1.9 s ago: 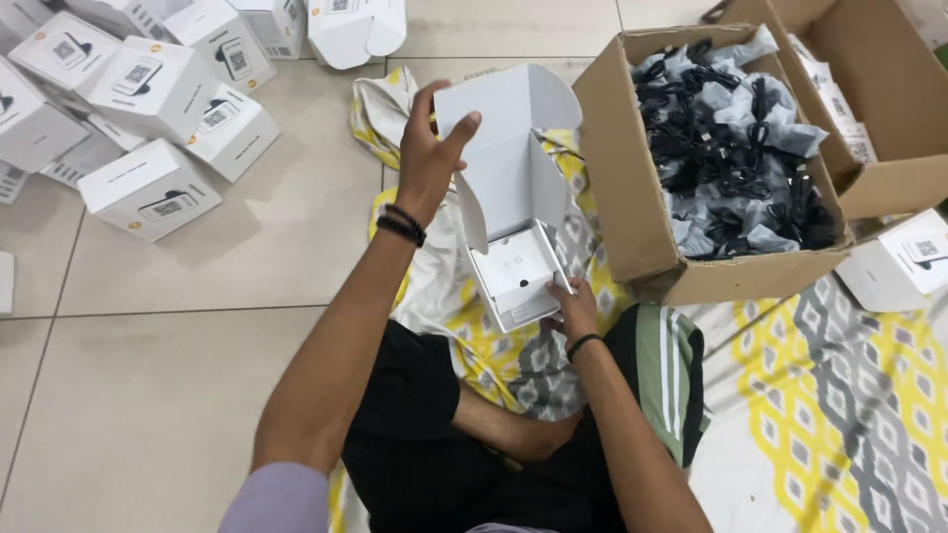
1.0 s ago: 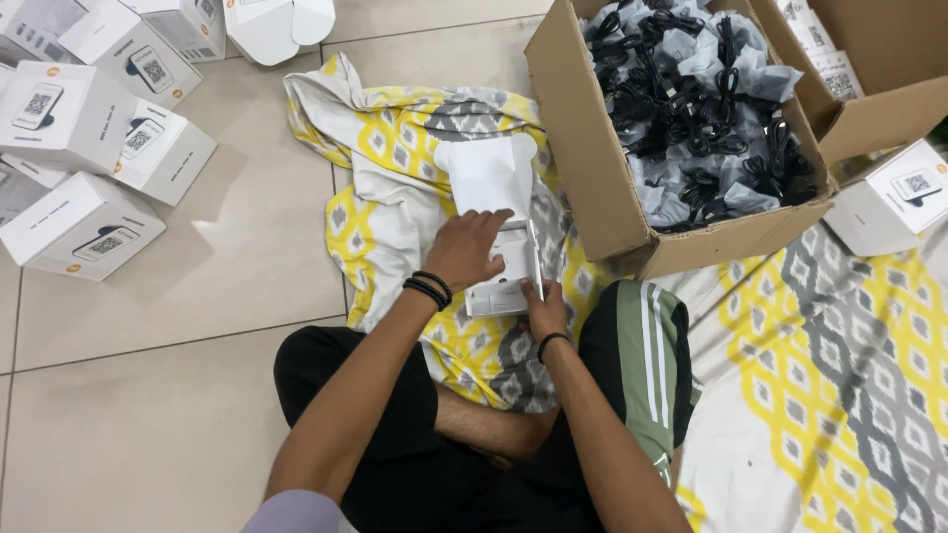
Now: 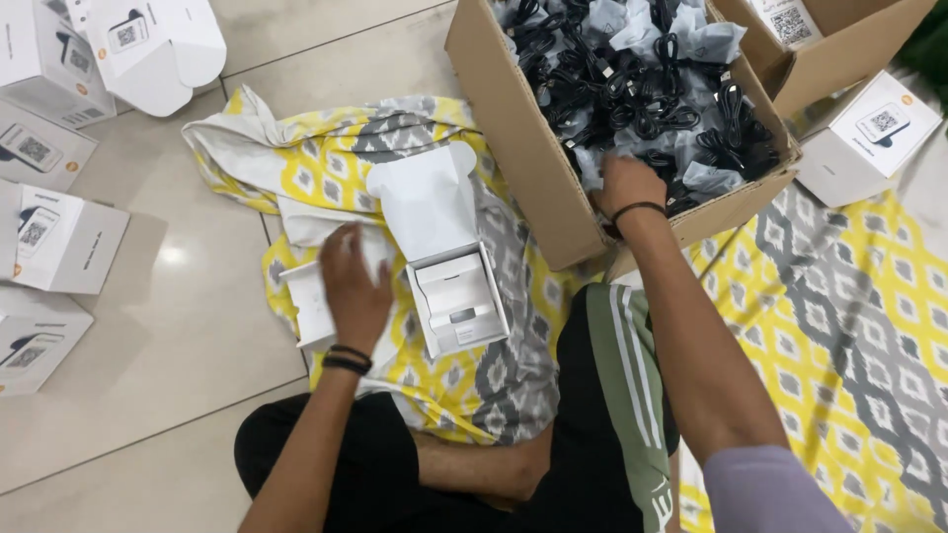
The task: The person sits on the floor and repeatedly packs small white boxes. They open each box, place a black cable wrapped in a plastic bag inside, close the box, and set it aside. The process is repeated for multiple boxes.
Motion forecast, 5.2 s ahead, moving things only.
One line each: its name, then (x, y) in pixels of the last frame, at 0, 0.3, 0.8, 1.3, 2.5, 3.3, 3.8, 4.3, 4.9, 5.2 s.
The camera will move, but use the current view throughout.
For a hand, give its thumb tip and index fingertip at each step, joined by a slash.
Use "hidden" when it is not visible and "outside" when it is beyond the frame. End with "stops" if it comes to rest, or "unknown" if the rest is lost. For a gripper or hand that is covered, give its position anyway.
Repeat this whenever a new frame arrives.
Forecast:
white product box with QR picture: (449, 281) (449, 281) (449, 281) (449, 281) (449, 281) (449, 281) (449, 281) (449, 281) (435, 280) (431, 270)
white cardboard insert: (314, 301) (319, 300) (319, 300) (319, 300) (319, 300) (325, 306) (432, 281) (452, 290) (453, 300) (436, 292)
coiled black cable: hidden (557, 100) (513, 151) (443, 342) (427, 318) (419, 318) hidden hidden hidden hidden
adapter in plastic bag: (604, 166) (606, 176) (611, 255) (490, 339) (445, 304) (428, 312) hidden hidden hidden hidden
left hand: (384, 264)/(358, 225) (562, 123)/(562, 102) (519, 154)/(514, 131) (453, 325)/(462, 321) (419, 339)/(407, 299) (337, 340)/(249, 353) (396, 331)/(351, 271) (425, 326)/(410, 257) (470, 323)/(463, 258) (462, 310)/(454, 251)
right hand: (592, 181)/(602, 162) (602, 192)/(606, 190) (633, 252)/(628, 241) (501, 331)/(504, 310) (446, 297)/(448, 304) (347, 321)/(347, 295) (442, 274)/(444, 240) (483, 298)/(480, 265) (480, 317)/(482, 272) (480, 323)/(482, 277)

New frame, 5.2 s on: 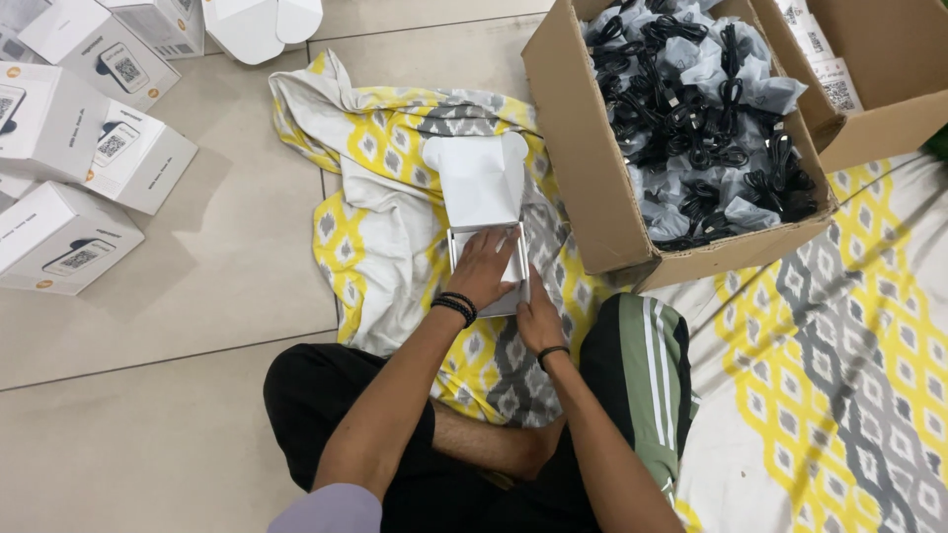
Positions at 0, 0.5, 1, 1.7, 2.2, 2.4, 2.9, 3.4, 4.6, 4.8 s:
white product box with QR picture: (486, 249) (491, 252) (490, 266) (490, 304) (505, 287) (505, 289) (496, 287) (705, 283) hidden hidden
left hand: (513, 289)/(518, 231) (465, 206)/(436, 185) (405, 231)/(447, 223) (476, 297)/(475, 276) (462, 297)/(454, 262) (456, 284)/(456, 259) (453, 292)/(451, 264) (670, 343)/(649, 291) outside outside
right hand: (524, 306)/(534, 263) (537, 207)/(529, 204) (573, 220)/(532, 220) (522, 297)/(519, 272) (560, 280)/(553, 253) (561, 269)/(549, 251) (535, 291)/(542, 258) (752, 323)/(760, 308) outside outside

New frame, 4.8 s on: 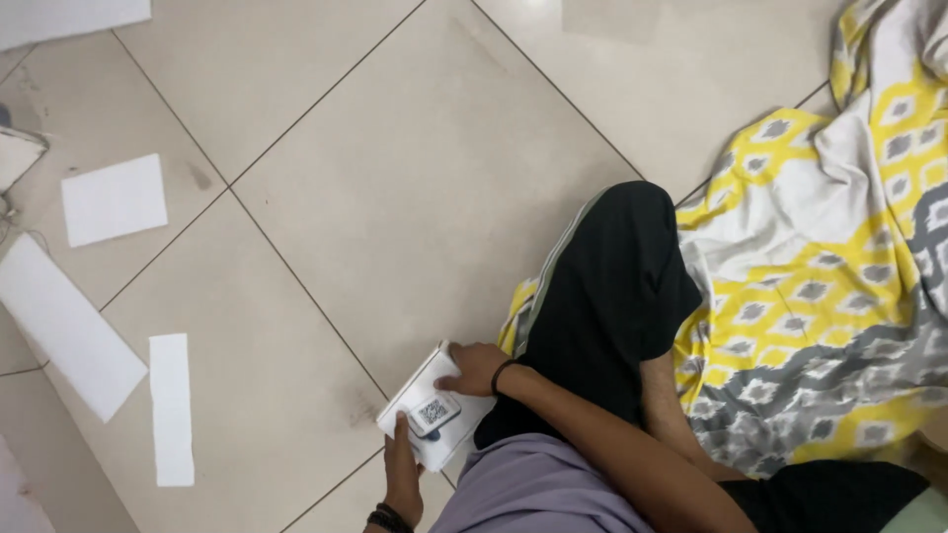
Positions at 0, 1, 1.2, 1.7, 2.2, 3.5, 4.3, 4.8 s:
white product box with QR picture: (436, 410) (822, 320) (864, 349) (895, 370) (933, 369) (911, 361) (928, 361) (928, 361)
white cardboard insert: hidden hidden hidden hidden outside (852, 223) (805, 224) (805, 224)
left hand: (399, 416)/(401, 414) (795, 325)/(765, 306) (864, 368)/(857, 367) (944, 405)/(947, 417) outside (838, 260)/(864, 220) outside outside
right hand: (441, 390)/(456, 363) (793, 404)/(796, 397) (749, 401)/(759, 395) (786, 391)/(785, 399) (834, 394)/(860, 384) (815, 385)/(836, 404) outside outside

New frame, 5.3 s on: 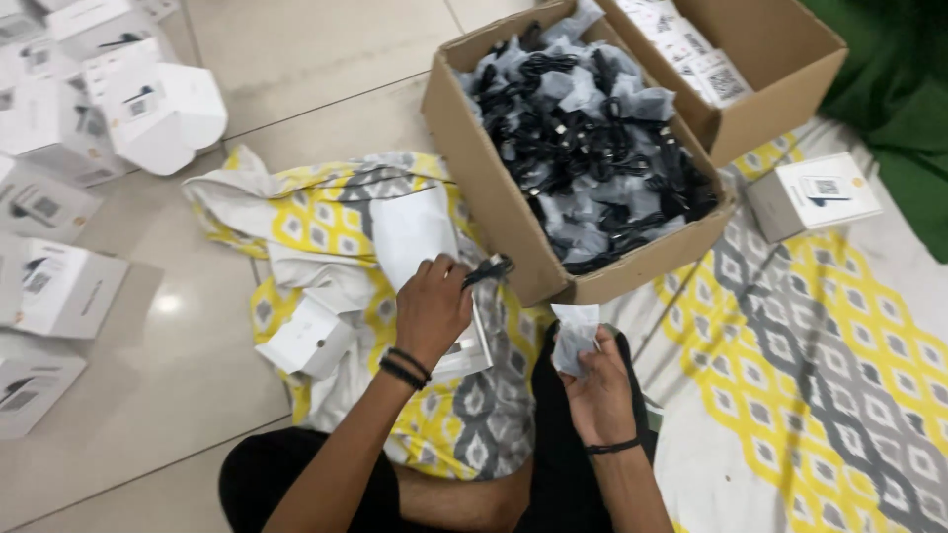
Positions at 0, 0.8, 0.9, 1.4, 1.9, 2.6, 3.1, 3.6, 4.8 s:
white product box with QR picture: (441, 311) (441, 311) (441, 311) (441, 311) (410, 315) (395, 329) stops
white cardboard insert: (308, 339) (308, 339) (308, 339) (308, 339) (308, 339) (289, 342) (409, 334) (408, 343) (389, 330)
coiled black cable: (487, 271) (407, 359) (405, 356) (410, 338) (397, 332) (401, 340) hidden hidden hidden
adapter in plastic bag: (575, 336) (430, 403) (430, 400) (432, 330) (417, 319) (412, 335) hidden hidden hidden
left hand: (469, 291)/(465, 278) (423, 368)/(411, 370) (427, 371)/(424, 383) (405, 377)/(390, 338) (412, 384)/(396, 349) (302, 382)/(255, 366) (391, 385)/(375, 344) (394, 374)/(376, 354) (298, 307)/(333, 282)
right hand: (583, 353)/(586, 330) (437, 424)/(446, 364) (434, 418)/(431, 373) (431, 321)/(437, 328) (422, 320)/(427, 302) (313, 341)/(317, 303) (440, 336)/(448, 302) (458, 348)/(448, 311) (463, 243)/(419, 258)

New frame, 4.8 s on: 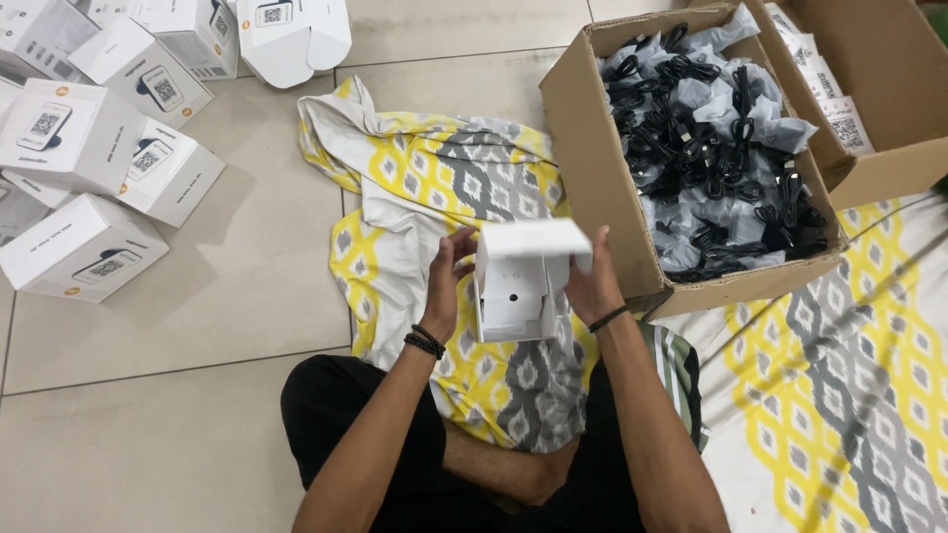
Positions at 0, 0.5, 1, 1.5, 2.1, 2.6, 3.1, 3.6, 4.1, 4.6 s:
white product box with QR picture: (521, 284) (520, 329) (528, 335) (525, 331) (918, 311) (893, 231) stops
white product box with QR picture: hidden hidden hidden hidden hidden hidden outside outside (440, 304) (463, 303)
left hand: (445, 242)/(471, 229) (504, 330)/(488, 312) (464, 323)/(480, 295) (503, 350)/(478, 313) outside (615, 384)/(617, 337) outside outside (468, 343)/(457, 343) (484, 340)/(490, 346)
right hand: (606, 228)/(547, 231) (540, 327)/(547, 307) (589, 321)/(568, 298) (561, 343)/(568, 313) outside (777, 243)/(781, 231) outside outside/(218, 484) (540, 339)/(546, 326) (468, 392)/(470, 382)

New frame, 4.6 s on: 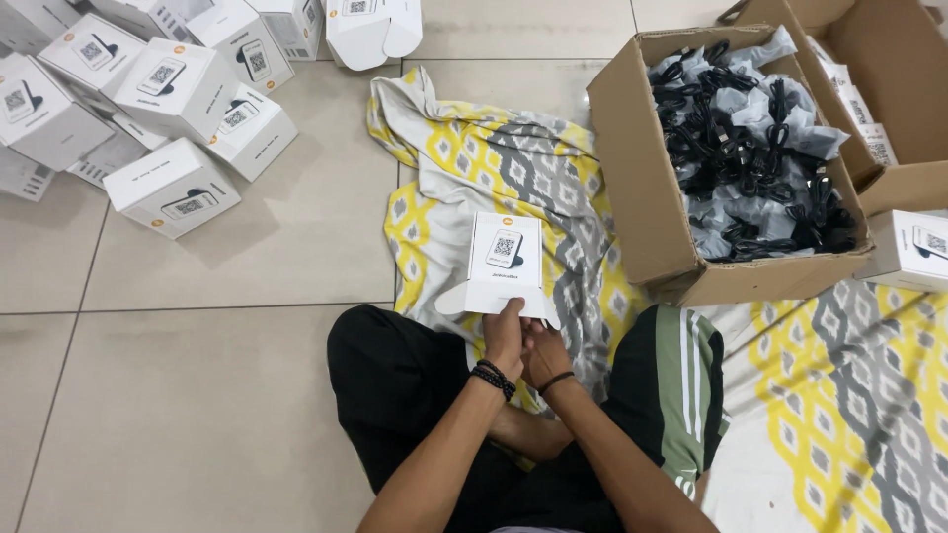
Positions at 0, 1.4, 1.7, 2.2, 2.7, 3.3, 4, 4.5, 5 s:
white product box with QR picture: (504, 266) (519, 263) (520, 273) (522, 258) stops
white cardboard insert: hidden (511, 276) (521, 222) (423, 220) stops
coiled black cable: hidden hidden hidden (767, 220) (795, 214) (668, 260) (513, 274) stops
adapter in plastic bag: hidden hidden hidden hidden (709, 213) (664, 191) (508, 275) (524, 301) (518, 277)
left hand: (521, 300)/(526, 306) (512, 279)/(523, 250) (519, 240)/(525, 192) (508, 220)/(504, 183) (711, 239)/(716, 232) (671, 193)/(661, 169) (510, 276)/(500, 249) (514, 292)/(518, 289) (501, 280)/(499, 266)
right hand: (498, 353)/(500, 346) (519, 327)/(521, 328) (519, 324)/(524, 326) (766, 225)/(765, 218) (804, 224)/(811, 217) (680, 272)/(685, 268) (522, 278)/(510, 274) (528, 315)/(530, 283) (519, 278)/(517, 285)

